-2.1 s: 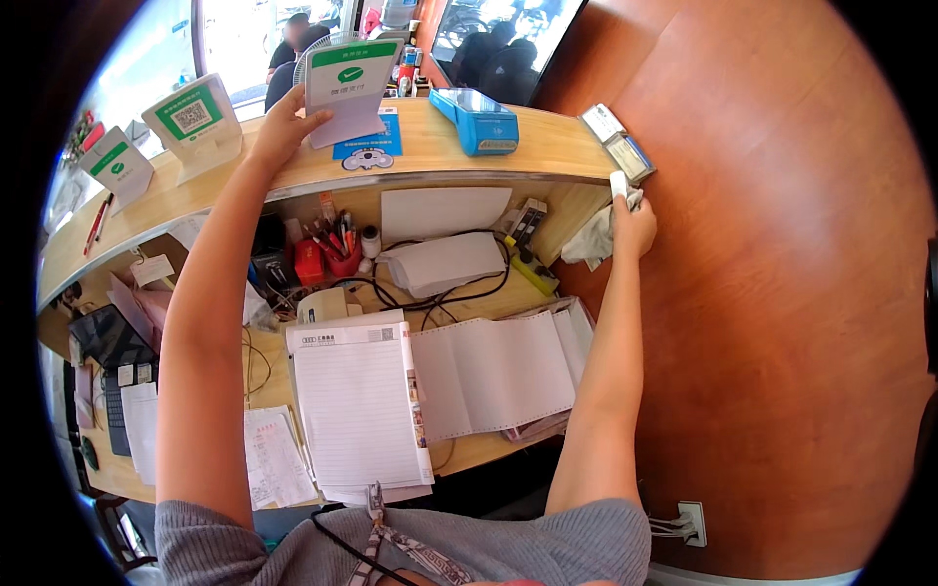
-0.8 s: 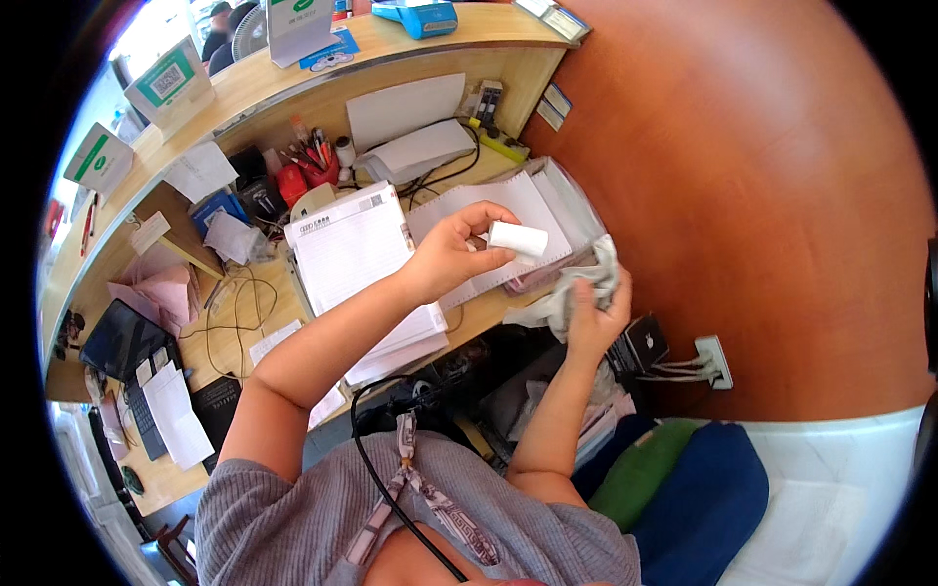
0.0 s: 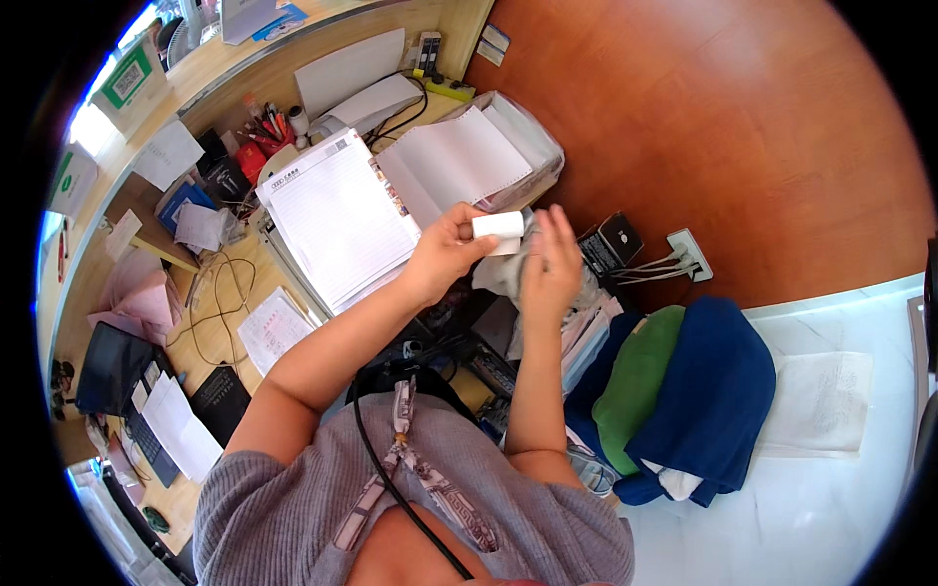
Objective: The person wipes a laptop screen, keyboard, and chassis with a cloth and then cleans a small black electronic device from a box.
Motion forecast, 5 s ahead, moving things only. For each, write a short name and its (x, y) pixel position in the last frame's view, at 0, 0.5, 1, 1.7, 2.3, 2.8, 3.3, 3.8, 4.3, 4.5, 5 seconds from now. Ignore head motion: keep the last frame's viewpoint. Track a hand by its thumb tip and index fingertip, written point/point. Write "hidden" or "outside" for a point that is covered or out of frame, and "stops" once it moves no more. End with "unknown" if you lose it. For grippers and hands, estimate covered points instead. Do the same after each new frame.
grey cleaning cloth: (503, 274) (490, 316) (571, 345) (577, 347) (537, 265) outside outside outside outside outside outside
white receipt paper roll: (497, 226) (494, 240) (479, 273) (412, 201) (492, 198) (329, 116) (279, 20) (275, 22) (288, 15) (282, 19) (280, 18)
torn strip of receipt paper: hidden hidden (537, 288) (585, 305) (516, 213) (365, 103) (304, 13) (301, 14) (314, 12) (308, 14) (305, 13)
left hand: (493, 240)/(490, 227) (482, 241)/(490, 239) (490, 291)/(490, 284) (428, 201)/(441, 205) (502, 202)/(515, 207) (345, 115)/(348, 111) (296, 23)/(291, 16) (294, 24)/(291, 14) (304, 15)/(299, 11) (295, 20)/(291, 16) (296, 17)/(288, 16)
right hand: (540, 243)/(541, 216) (508, 256)/(507, 257) (567, 298)/(570, 298) (605, 307)/(606, 301) (525, 208)/(526, 202) outside outside outside outside (403, 8)/(399, 1) (345, 1)/outside

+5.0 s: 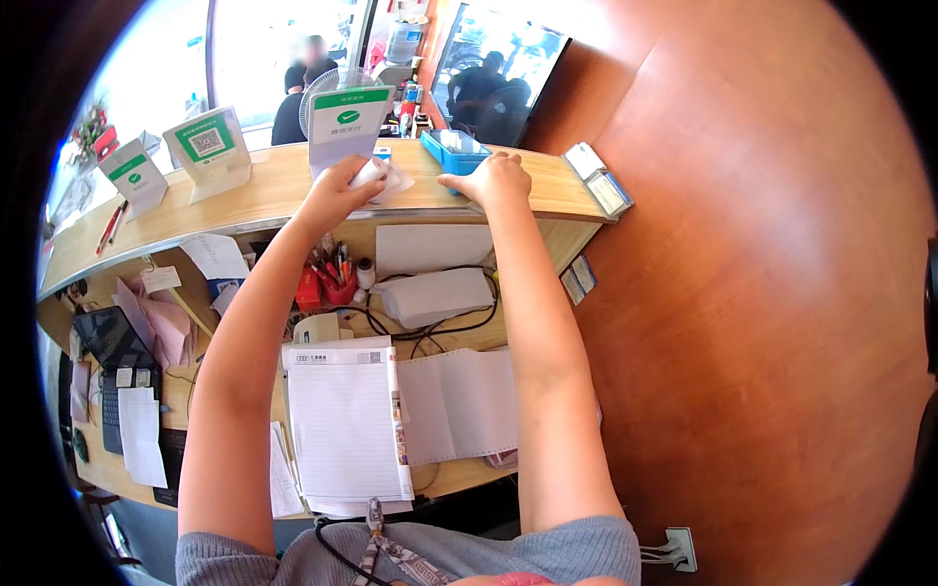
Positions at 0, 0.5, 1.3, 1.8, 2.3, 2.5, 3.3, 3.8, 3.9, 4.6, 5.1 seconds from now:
grey cleaning cloth: (537, 209) (564, 216) (599, 228) (608, 277) (494, 235) (510, 250) hidden hidden hidden hidden (484, 270)
blue card payment terminal: (457, 152) (540, 166) (531, 168) stops
clear plastic business card holder: (607, 193) (607, 193) (606, 190) (621, 225) (478, 180) (465, 178) stops
right hand: (443, 183)/(504, 156) (536, 190)/(569, 187) (607, 203)/(621, 215) (616, 242)/(629, 248) (481, 197)/(508, 191) (511, 211)/(531, 208) (589, 189)/(593, 192) (575, 199)/(582, 205) (581, 186)/(584, 188) (586, 204)/(592, 209) (484, 246)/(488, 240)

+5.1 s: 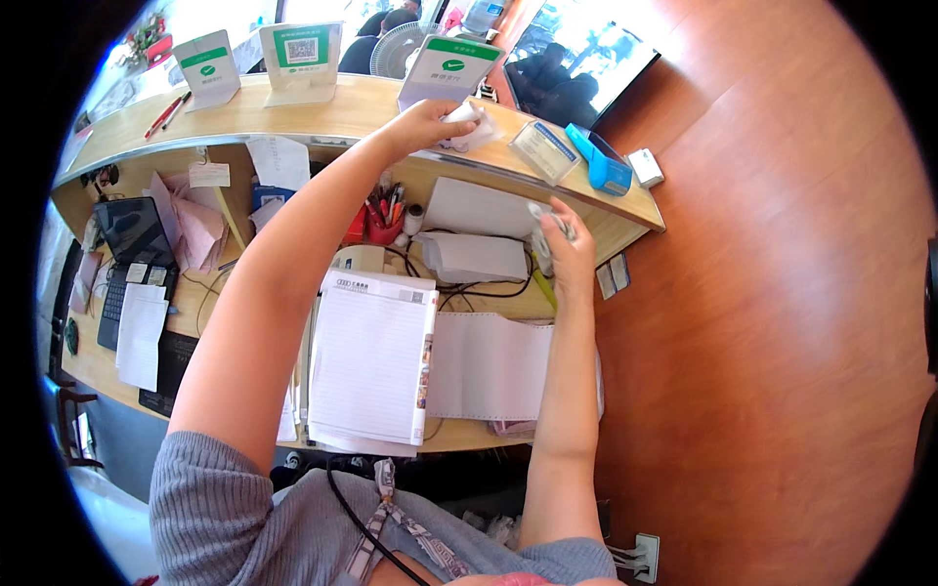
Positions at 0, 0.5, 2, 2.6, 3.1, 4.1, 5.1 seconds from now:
grey cleaning cloth: (544, 240) (514, 284) (530, 431) (486, 428) (240, 394) (552, 234) (411, 435)
white receipt paper roll: (462, 116) (502, 216) hidden (632, 197) stops
torn strip of receipt paper: (479, 133) (524, 250) (548, 412) (502, 396) (231, 355) hidden hidden
clear plastic business card holder: (544, 152) (544, 152) (544, 152) (544, 152) (544, 152) (544, 152) (387, 361)
left hand: (476, 128)/(474, 123) (505, 231)/(514, 215) (641, 206)/(650, 200) (440, 275)/(474, 314) (224, 299)/(247, 332) (200, 370)/(211, 388) (331, 399)/(347, 355)
right hand: (550, 217)/(552, 214) (533, 261)/(536, 254) (552, 423)/(553, 416) (507, 413)/(511, 404) (235, 384)/(234, 371) (550, 194)/(583, 193) (390, 412)/(408, 370)

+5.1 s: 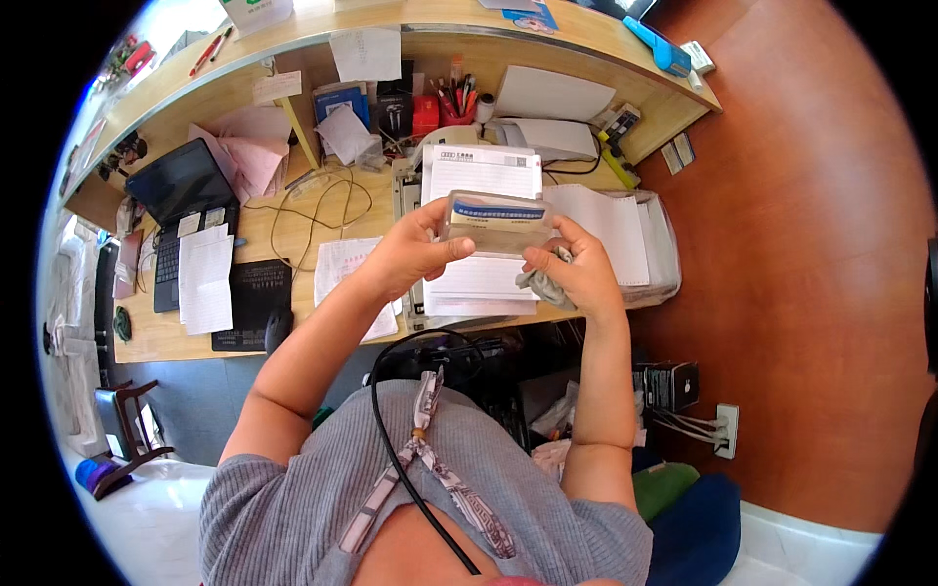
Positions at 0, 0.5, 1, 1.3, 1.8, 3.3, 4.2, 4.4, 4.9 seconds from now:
grey cleaning cloth: (545, 278) (477, 304) (432, 316) (513, 323) (590, 307) (449, 361) (460, 363) (444, 366) (484, 385)
clear plastic business card holder: (498, 223) (450, 278) (443, 311) (473, 316) (463, 305) (486, 302) stops
left hand: (470, 247)/(474, 210) (438, 311)/(447, 267) (438, 346)/(445, 312) (428, 354)/(448, 304) (409, 338)/(431, 296) (451, 341)/(458, 315) stops
right hand: (526, 255)/(533, 218) (457, 296)/(460, 279) (422, 323)/(425, 309) (487, 330)/(488, 314) (553, 301)/(559, 295) (435, 339)/(437, 325) (443, 341)/(456, 337) (436, 345)/(440, 330) (473, 362)/(481, 353)

